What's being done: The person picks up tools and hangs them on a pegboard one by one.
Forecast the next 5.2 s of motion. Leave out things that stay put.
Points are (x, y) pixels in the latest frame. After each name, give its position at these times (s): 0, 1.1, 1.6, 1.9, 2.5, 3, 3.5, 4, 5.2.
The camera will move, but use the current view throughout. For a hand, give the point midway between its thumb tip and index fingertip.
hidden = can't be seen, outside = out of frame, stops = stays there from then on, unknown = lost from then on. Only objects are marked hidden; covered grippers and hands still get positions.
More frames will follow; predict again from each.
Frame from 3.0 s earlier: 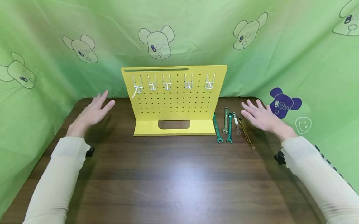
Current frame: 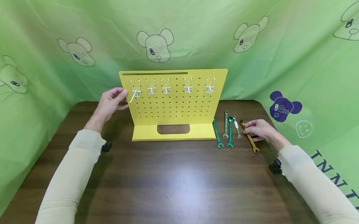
gold combination wrench: (250, 137) (238, 129) (219, 120) (216, 113) (213, 112) (212, 111) (211, 111) (210, 108) (208, 103)
right hand: (252, 130) (242, 121) (227, 115) (224, 107) (222, 105) (221, 105) (220, 105) (220, 103) (217, 101)

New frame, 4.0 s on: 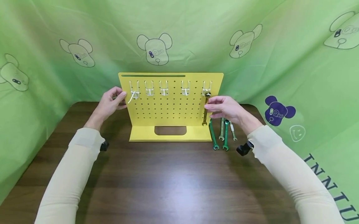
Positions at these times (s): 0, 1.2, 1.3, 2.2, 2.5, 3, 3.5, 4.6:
right hand: (216, 105) (213, 103) (213, 103) (226, 109) (234, 113) (240, 120) (240, 127) (241, 127)

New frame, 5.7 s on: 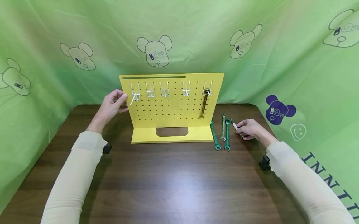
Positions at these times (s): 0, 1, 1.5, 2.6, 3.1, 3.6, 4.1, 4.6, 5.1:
small silver wrench with white label: (236, 128) (215, 124) (192, 115) (190, 111) (189, 110) (187, 105) (185, 102) stops
right hand: (245, 130) (223, 126) (202, 118) (200, 112) (198, 111) (195, 107) (196, 107) (209, 111) (235, 121)

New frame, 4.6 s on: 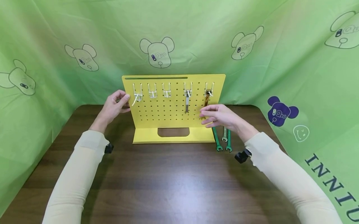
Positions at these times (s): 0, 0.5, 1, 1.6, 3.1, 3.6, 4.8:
right hand: (210, 112) (236, 122) (237, 133) (240, 133) (240, 132) (241, 134) (228, 134)

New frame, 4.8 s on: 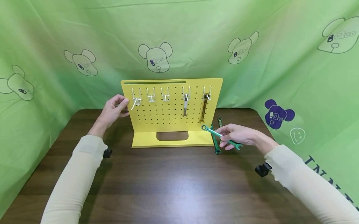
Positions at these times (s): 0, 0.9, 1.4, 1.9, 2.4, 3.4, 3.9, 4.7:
large green combination wrench: (222, 137) (180, 126) (173, 120) (172, 119) (172, 118) (168, 115) (168, 114) (166, 111)
right hand: (227, 137) (187, 127) (180, 120) (180, 118) (179, 118) (176, 116) (175, 115) (175, 112)

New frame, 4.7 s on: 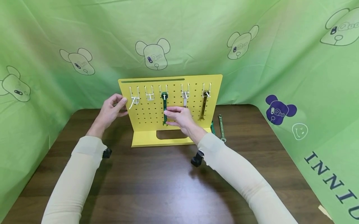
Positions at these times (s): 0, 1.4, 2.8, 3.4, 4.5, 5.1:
pale olive metallic wrench: (222, 128) (222, 128) (222, 128) (226, 127) (229, 129) (228, 129)
right hand: (174, 110) (230, 115) (230, 123) (232, 123) (235, 126) (236, 125)

